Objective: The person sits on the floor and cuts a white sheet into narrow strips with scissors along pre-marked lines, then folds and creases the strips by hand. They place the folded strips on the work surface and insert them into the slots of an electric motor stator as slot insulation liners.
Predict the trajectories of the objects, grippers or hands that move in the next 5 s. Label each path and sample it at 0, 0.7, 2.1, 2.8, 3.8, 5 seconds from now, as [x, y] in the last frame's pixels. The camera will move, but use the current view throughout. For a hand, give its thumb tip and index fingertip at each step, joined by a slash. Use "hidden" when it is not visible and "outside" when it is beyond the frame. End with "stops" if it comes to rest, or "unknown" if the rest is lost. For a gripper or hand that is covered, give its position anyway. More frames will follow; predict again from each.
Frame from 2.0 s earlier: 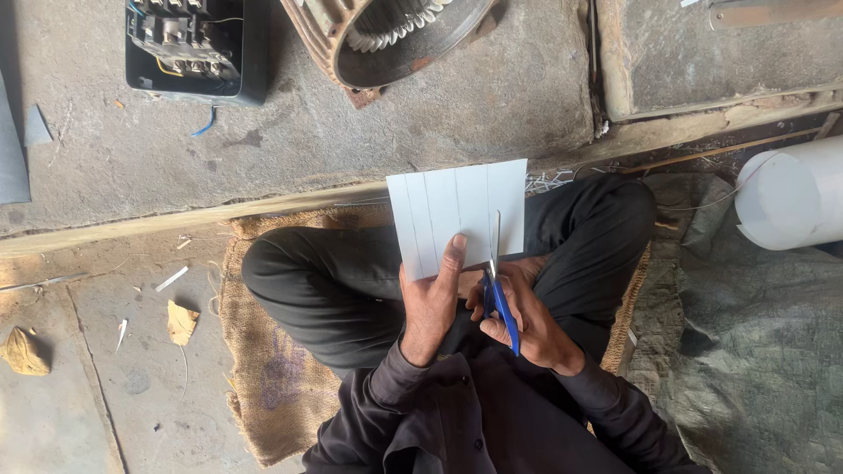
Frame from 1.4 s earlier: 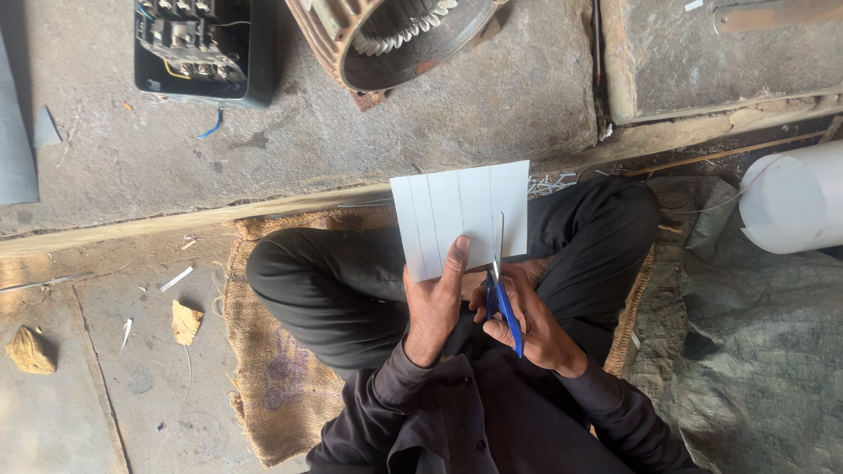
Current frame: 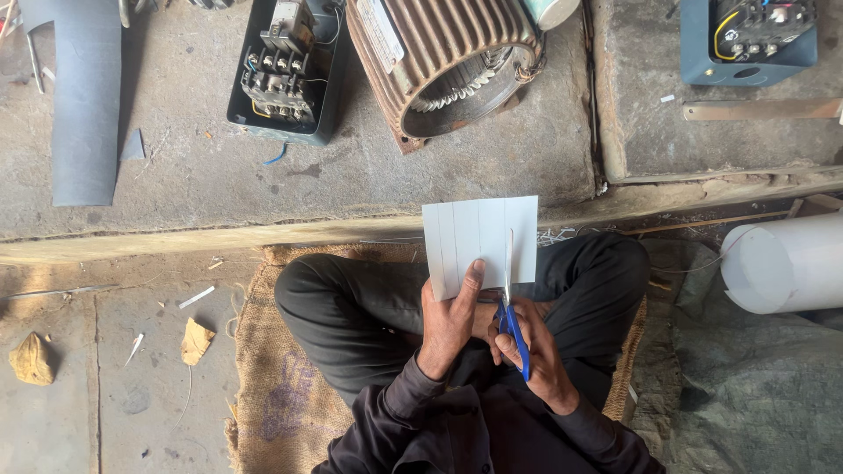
white lined insulation sheet: [479, 245] [483, 245] [491, 255] [482, 257] [476, 218] [489, 221]
left hand: [479, 266]/[483, 270] [482, 265]/[486, 268] [490, 275]/[489, 279] [492, 279]/[489, 284] [464, 256]/[471, 254] [474, 259]/[480, 251]
right hand: [498, 336]/[494, 306] [499, 334]/[498, 305] [502, 327]/[507, 304] [501, 320]/[510, 300] [498, 356]/[487, 318] [496, 327]/[492, 293]

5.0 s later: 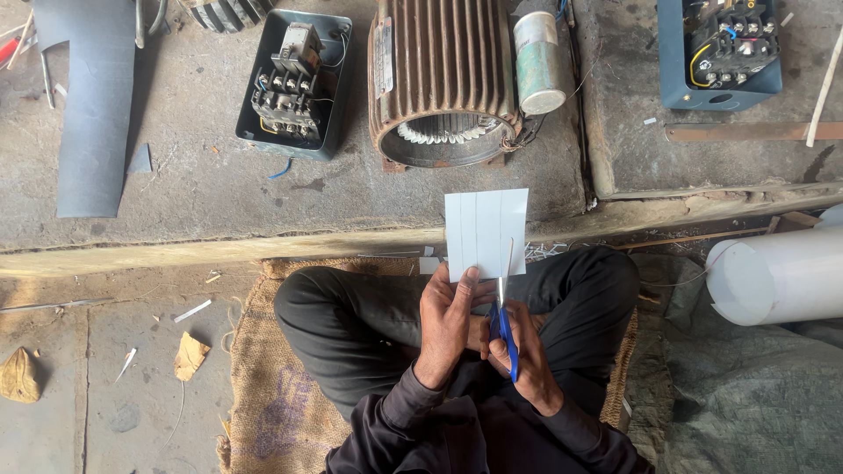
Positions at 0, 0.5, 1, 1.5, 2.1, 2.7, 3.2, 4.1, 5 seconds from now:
white lined insulation sheet: [486, 234] [488, 233] [490, 234] [489, 235] [482, 247] [490, 255] [489, 256] [488, 272] [489, 280]
left hand: [472, 272]/[477, 264] [473, 270]/[478, 267] [475, 272]/[477, 266] [473, 272]/[477, 267] [479, 256]/[482, 253] [488, 264]/[488, 261] [487, 264]/[486, 264] [487, 257]/[486, 256] [492, 264]/[489, 264]

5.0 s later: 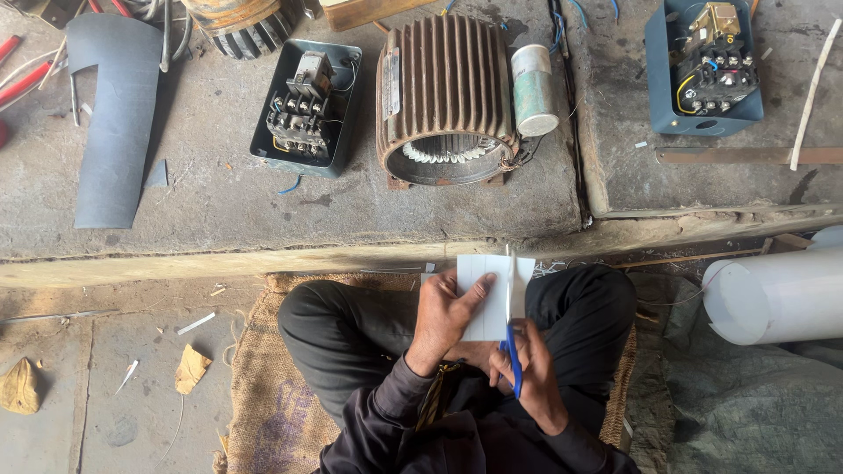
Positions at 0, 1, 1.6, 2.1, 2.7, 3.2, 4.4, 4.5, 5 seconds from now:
white lined insulation sheet: [489, 295] [474, 260] [494, 256] [494, 254] [495, 254] [496, 254] [500, 265] stops
left hand: [491, 279]/[488, 280] [466, 276]/[470, 285] [486, 276]/[487, 284] [486, 275]/[488, 282] [486, 272]/[489, 281] [487, 274]/[491, 278] [488, 267]/[486, 274] stops
right hand: [493, 351]/[497, 329] [505, 351]/[493, 313] [494, 364]/[482, 320] [491, 359]/[483, 317] [491, 357]/[483, 317] [485, 352]/[485, 323] stops

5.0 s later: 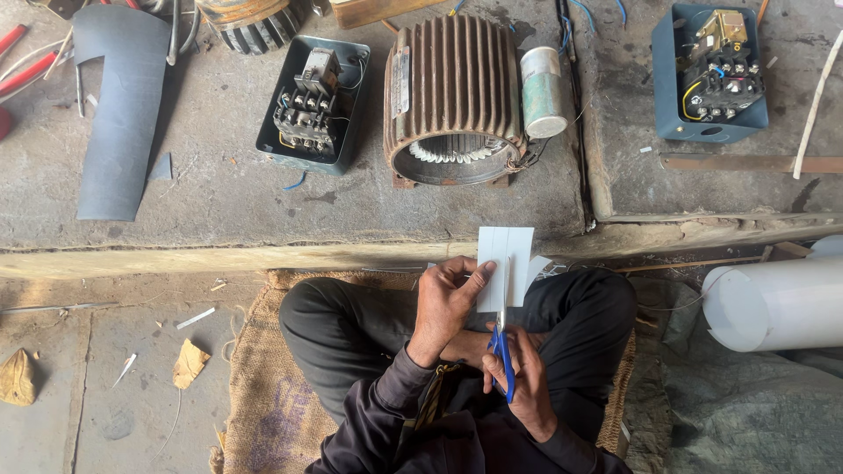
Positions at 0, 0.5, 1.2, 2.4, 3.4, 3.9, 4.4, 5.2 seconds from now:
blue-handled scissors: [502, 332] [500, 330] [504, 332] [509, 327] [507, 329] [511, 326] [546, 289] [498, 327]
white lined insulation sheet: [503, 267] [501, 271] [501, 286] [503, 292] [496, 293] [495, 296] [508, 281] [489, 248]
left hand: [491, 268]/[489, 275] [489, 263]/[486, 263] [496, 270]/[490, 281] [498, 276]/[493, 281] [497, 278]/[493, 283] [498, 281]/[494, 285] [495, 288]/[498, 286] [478, 263]/[481, 266]
right hand: [485, 353]/[487, 327] [482, 352]/[486, 325] [488, 352]/[490, 338] [489, 349]/[495, 337] [488, 351]/[493, 333] [489, 349]/[495, 328] [513, 312]/[527, 286] [493, 367]/[490, 321]

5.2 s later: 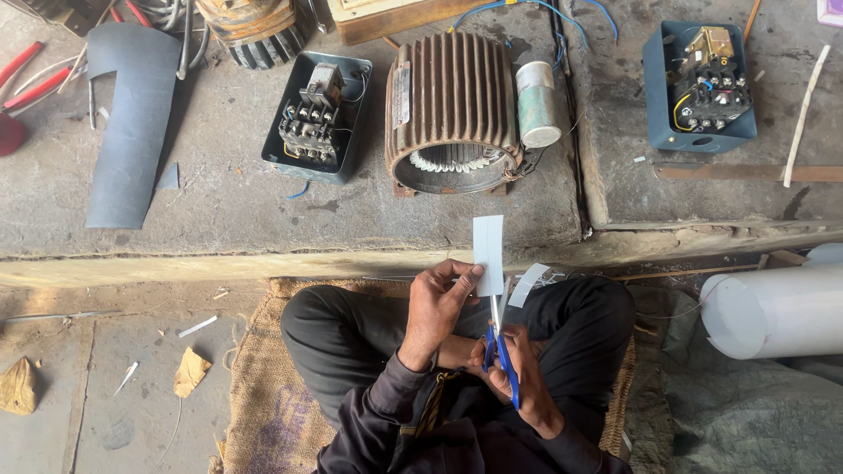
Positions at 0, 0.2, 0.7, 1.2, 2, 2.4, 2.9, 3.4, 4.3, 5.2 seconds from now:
white lined insulation sheet: [489, 255] [494, 257] [495, 258] [497, 259] [501, 259] [501, 258] [499, 263] [495, 264] [494, 269] [505, 281]
right hand: [493, 373]/[490, 329] [492, 363]/[488, 325] [490, 358]/[490, 324] [486, 358]/[492, 325] [488, 354]/[495, 328] [486, 354]/[494, 333] [485, 361]/[492, 332] [494, 367]/[486, 327] [492, 362]/[486, 325] [487, 353]/[492, 325]

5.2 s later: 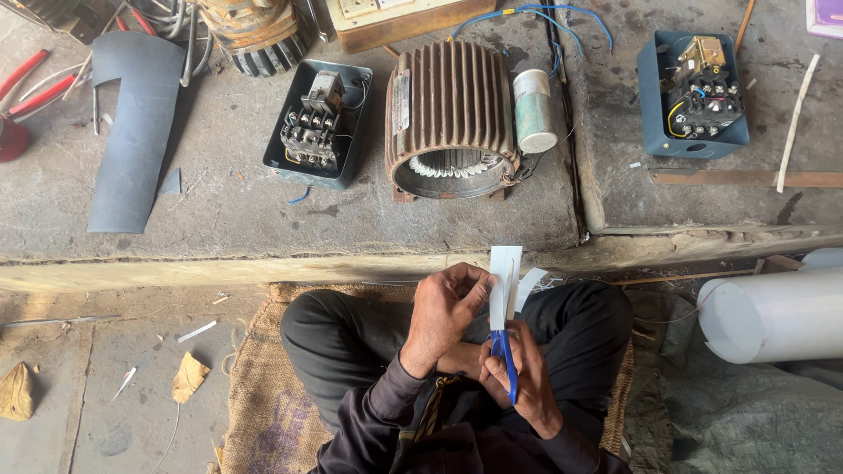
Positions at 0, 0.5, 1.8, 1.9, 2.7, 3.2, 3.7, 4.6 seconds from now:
blue-handled scissors: [502, 333] [503, 334] [506, 338] [508, 335] [515, 322] [542, 279] [553, 278] [453, 98]
white lined insulation sheet: [503, 286] [504, 286] [500, 301] [498, 305] [497, 306] [488, 333] [478, 302] [365, 73]
left hand: [491, 281]/[488, 281] [492, 281]/[488, 281] [491, 273]/[490, 273] [494, 279]/[490, 276] [493, 280]/[489, 279] [491, 314]/[495, 313] [499, 306]/[499, 304] [379, 26]/[369, 9]
right hand: [486, 358]/[491, 330] [487, 355]/[492, 330] [491, 362]/[490, 332] [491, 358]/[493, 334] [495, 345]/[501, 322] [518, 310]/[528, 277] [517, 301]/[535, 275] [439, 133]/[456, 77]

